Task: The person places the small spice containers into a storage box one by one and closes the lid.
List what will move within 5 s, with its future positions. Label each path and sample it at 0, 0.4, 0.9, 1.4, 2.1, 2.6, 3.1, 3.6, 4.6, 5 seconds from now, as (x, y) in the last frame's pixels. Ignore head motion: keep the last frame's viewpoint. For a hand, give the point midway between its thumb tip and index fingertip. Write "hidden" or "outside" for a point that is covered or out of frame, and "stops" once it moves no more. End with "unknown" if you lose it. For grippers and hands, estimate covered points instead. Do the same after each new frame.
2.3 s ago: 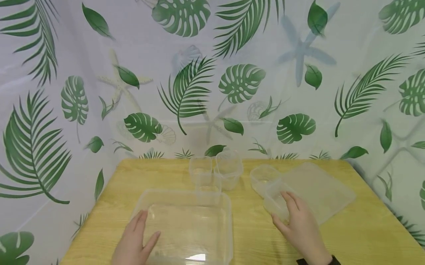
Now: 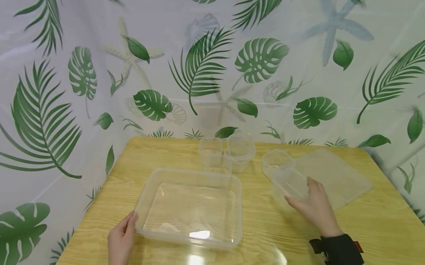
small clear plastic container: (290, 185) (257, 178) (200, 167) (176, 177) (177, 189) (175, 189) (172, 189) (168, 188) stops
right hand: (295, 180) (265, 174) (213, 164) (190, 169) (188, 180) (188, 181) (185, 181) (182, 181) (178, 181) (178, 180)

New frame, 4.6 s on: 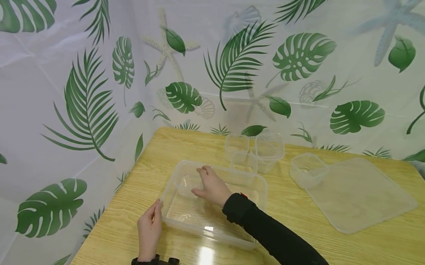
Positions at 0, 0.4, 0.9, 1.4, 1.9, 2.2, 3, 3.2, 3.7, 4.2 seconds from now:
right hand: (203, 175) (203, 175) (221, 159) (251, 150) (274, 149) stops

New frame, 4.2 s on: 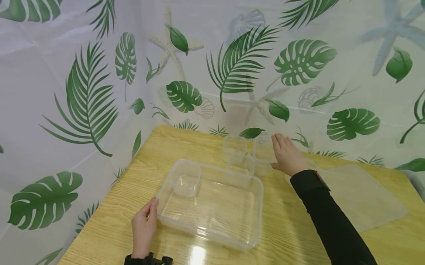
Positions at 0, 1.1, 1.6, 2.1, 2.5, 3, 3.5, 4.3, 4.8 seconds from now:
small clear plastic container: (266, 149) (242, 161) (227, 184) (226, 191) (227, 192) (226, 193) (221, 189) (216, 187) (214, 186)
right hand: (273, 149) (253, 163) (237, 182) (235, 188) (235, 188) (238, 186) (233, 183) (232, 193) (231, 193)

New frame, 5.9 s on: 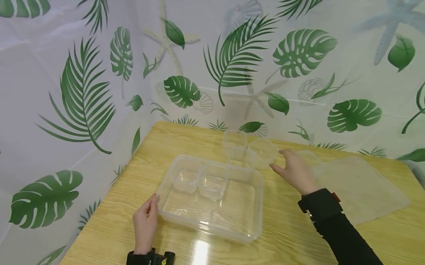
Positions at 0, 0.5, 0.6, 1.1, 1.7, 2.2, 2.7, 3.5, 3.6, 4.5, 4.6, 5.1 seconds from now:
small clear plastic container: (309, 160) (303, 166) (303, 166) (304, 166) (300, 164) (265, 167) (245, 189) (240, 199) (240, 198) (240, 196) (240, 194) (241, 188)
right hand: (276, 156) (304, 160) (304, 162) (305, 163) (302, 159) (274, 165) (253, 185) (249, 192) (250, 192) (246, 188) (247, 187) (247, 181)

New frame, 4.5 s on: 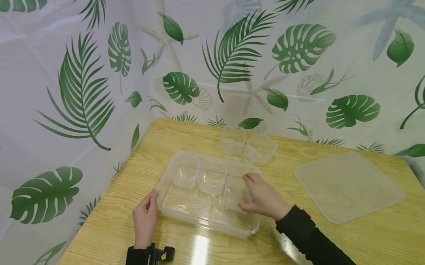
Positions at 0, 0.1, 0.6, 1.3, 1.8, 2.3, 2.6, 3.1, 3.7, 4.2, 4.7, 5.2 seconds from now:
small clear plastic container: (239, 191) (239, 190) (240, 184) stops
small clear plastic container: (261, 149) (261, 149) (261, 149) (261, 149) (261, 149) (261, 150) (261, 150) (261, 150) (261, 150) (272, 146) (246, 153) (210, 183)
right hand: (245, 184) (246, 183) (246, 177) (252, 167) (270, 149) (271, 149) (270, 148) (270, 148) (269, 147) (278, 145) (257, 153) (223, 180)

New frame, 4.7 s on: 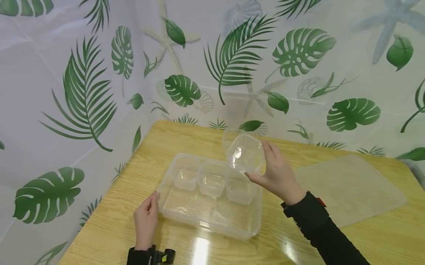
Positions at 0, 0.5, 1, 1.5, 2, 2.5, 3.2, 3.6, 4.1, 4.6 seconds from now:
small clear plastic container: (246, 155) (210, 185) (208, 198) (210, 202) (209, 205) (211, 206) (213, 208) (214, 208) (212, 206) (201, 204)
right hand: (258, 156) (223, 182) (219, 191) (220, 196) (218, 198) (222, 198) (228, 199) (231, 201) (227, 201) (219, 199)

